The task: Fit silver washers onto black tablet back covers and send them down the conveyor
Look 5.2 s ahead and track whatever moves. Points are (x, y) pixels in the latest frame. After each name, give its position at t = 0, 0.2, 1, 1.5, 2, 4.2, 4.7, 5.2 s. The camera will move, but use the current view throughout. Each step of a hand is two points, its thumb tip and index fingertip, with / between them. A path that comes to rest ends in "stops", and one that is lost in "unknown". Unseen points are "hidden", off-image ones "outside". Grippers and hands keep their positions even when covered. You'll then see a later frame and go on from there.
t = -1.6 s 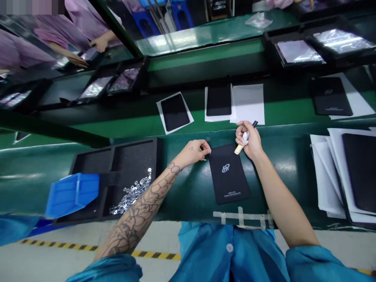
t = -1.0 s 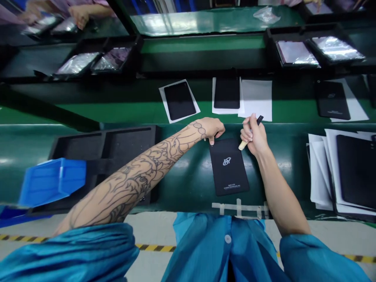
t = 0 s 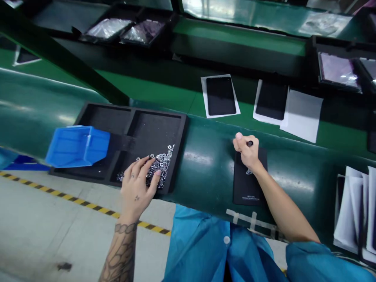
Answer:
black tablet back cover: (272, 99) (272, 99) (272, 99) (272, 99) (272, 99) (272, 99) (293, 104) (312, 107)
black pen-like tool with cream tip: (247, 144) (249, 143) (248, 144) (249, 147) (248, 143) hidden hidden (328, 126)
small silver washer: hidden hidden (153, 159) (222, 166) (224, 165) hidden hidden hidden
left hand: (159, 172)/(158, 161) (158, 171)/(157, 163) (152, 160)/(150, 160) (220, 167)/(221, 169) (221, 168)/(227, 168) unknown

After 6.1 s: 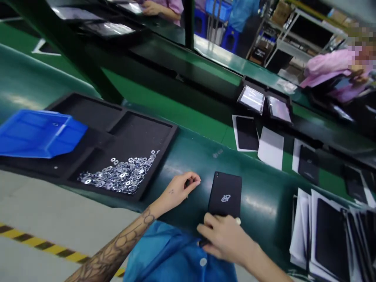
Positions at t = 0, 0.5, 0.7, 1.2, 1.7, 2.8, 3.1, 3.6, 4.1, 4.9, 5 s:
black tablet back cover: (225, 197) (224, 205) (224, 205) (224, 205) (224, 205) (224, 205) (224, 205) (224, 205) (224, 205) (258, 189) (301, 168)
black pen-like tool with cream tip: (220, 233) (246, 173) (246, 172) (244, 172) (244, 172) (232, 170) (228, 177) (225, 173) (223, 173) (282, 224) (325, 203)
small silver washer: (200, 181) (218, 172) (217, 174) (217, 175) (215, 175) hidden hidden hidden hidden (250, 161) (295, 139)
small silver washer: hidden hidden hidden hidden hidden hidden hidden (139, 160) (185, 183) (238, 192) (221, 186)
left hand: (200, 181)/(199, 183) (218, 174)/(217, 175) (217, 174)/(216, 175) (216, 175)/(216, 175) (216, 174)/(215, 175) (150, 152)/(148, 146) (136, 165)/(139, 163) (136, 160)/(138, 160) (181, 182)/(183, 184) (236, 199)/(234, 200) (221, 186)/(218, 186)
right hand: (202, 242)/(200, 229) (241, 168)/(241, 165) (242, 168)/(241, 165) (242, 168)/(241, 165) (242, 169)/(241, 166) (227, 160)/(229, 177) (222, 163)/(225, 181) (217, 164)/(221, 180) (212, 164)/(218, 179) (276, 203)/(271, 196) (316, 184)/(314, 179)

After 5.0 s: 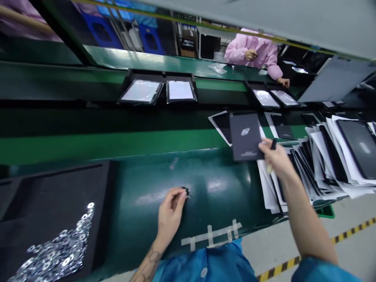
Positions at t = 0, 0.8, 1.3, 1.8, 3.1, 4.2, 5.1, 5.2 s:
black tablet back cover: (246, 136) (257, 129) stops
black tablet back cover: (223, 125) (223, 128) (206, 152) (178, 196) (183, 194) stops
black pen-like tool with cream tip: (271, 154) (234, 123) (221, 149) (176, 191) (201, 175) stops
white paper sheet: (220, 127) (220, 127) (209, 119) (213, 125) stops
small silver washer: (187, 192) (156, 211) (148, 212) (156, 189) (166, 171) stops
left hand: (185, 193)/(185, 193) (158, 214)/(161, 213) (150, 216)/(153, 213) (156, 188)/(158, 188) (166, 172)/(164, 167) (168, 171)/(166, 172) (172, 170)/(157, 172) (171, 169)/(157, 172)
right hand: (259, 143)/(260, 140) (231, 125)/(233, 123) (209, 152)/(215, 151) (169, 194)/(164, 184) (192, 174)/(190, 165) stops

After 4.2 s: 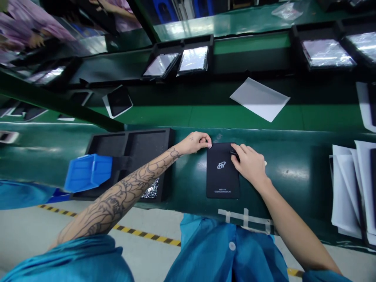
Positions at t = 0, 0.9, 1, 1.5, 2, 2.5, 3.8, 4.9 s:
black tablet back cover: (223, 170) (223, 170) (223, 170) (223, 170) (223, 170) (223, 170) (245, 148) (304, 107)
black pen-like tool with cream tip: (242, 157) (241, 156) (240, 156) (216, 138) (204, 135) (204, 138) (278, 177) outside
small silver washer: (210, 146) (210, 146) (210, 146) (203, 150) hidden hidden (227, 126) hidden
small silver washer: hidden hidden hidden hidden hidden (147, 175) (225, 178) (225, 189)
left hand: (211, 145)/(209, 146) (215, 146)/(202, 145) (214, 145)/(202, 145) (180, 156)/(179, 158) (152, 180)/(154, 181) (144, 177)/(147, 178) (221, 179)/(222, 179) (221, 184)/(222, 181)
right hand: (235, 154)/(233, 146) (234, 154)/(232, 146) (235, 155)/(232, 147) (210, 118)/(218, 136) (191, 130)/(206, 145) (188, 137)/(205, 147) (265, 160)/(264, 152) outside

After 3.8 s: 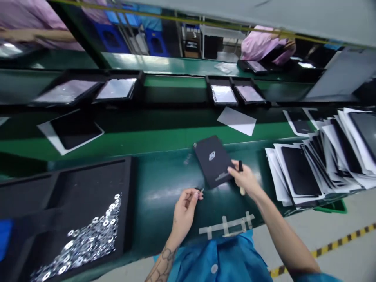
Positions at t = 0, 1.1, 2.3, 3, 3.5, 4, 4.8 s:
black tablet back cover: (214, 161) (243, 128) stops
black tablet back cover: (300, 171) (300, 168) (201, 194) stops
black pen-like tool with cream tip: (241, 177) (292, 161) hidden (246, 122) (216, 139) (182, 163) (182, 167)
white paper sheet: hidden hidden hidden (237, 124) (213, 138) stops
small silver washer: (201, 192) (203, 203) (184, 174) (185, 174) (183, 174) hidden hidden
left hand: (198, 193)/(198, 194) (198, 199)/(198, 197) (184, 172)/(184, 174) (183, 175)/(185, 169) (187, 174)/(183, 168) (113, 217)/(110, 215) (91, 232)/(97, 223)
right hand: (229, 167)/(228, 161) (292, 164)/(294, 165) unknown

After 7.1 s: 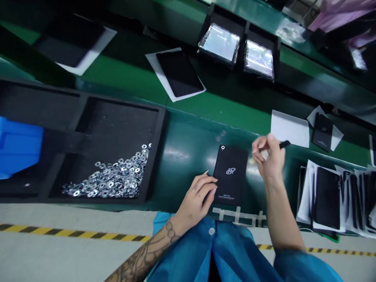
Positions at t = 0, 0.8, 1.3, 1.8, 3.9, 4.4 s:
black tablet back cover: (230, 175) (316, 127) (324, 134) stops
black tablet back cover: (327, 197) (327, 197) (317, 195) (321, 196) (223, 178) (223, 178)
black pen-like tool with cream tip: (270, 152) (315, 155) (338, 200) (348, 202) hidden hidden
small silver washer: (223, 147) (295, 99) hidden hidden hidden hidden
small silver washer: hidden (218, 193) (220, 195) (220, 194) (214, 150) (213, 149)
left hand: (212, 193)/(218, 192) (213, 199)/(215, 200) (217, 197)/(216, 195) (218, 196)/(217, 194) (213, 148)/(220, 145) (214, 153)/(212, 147)
right hand: (262, 137)/(256, 151) (308, 143)/(309, 143) (334, 197)/(334, 197) (342, 199)/(342, 198) unknown

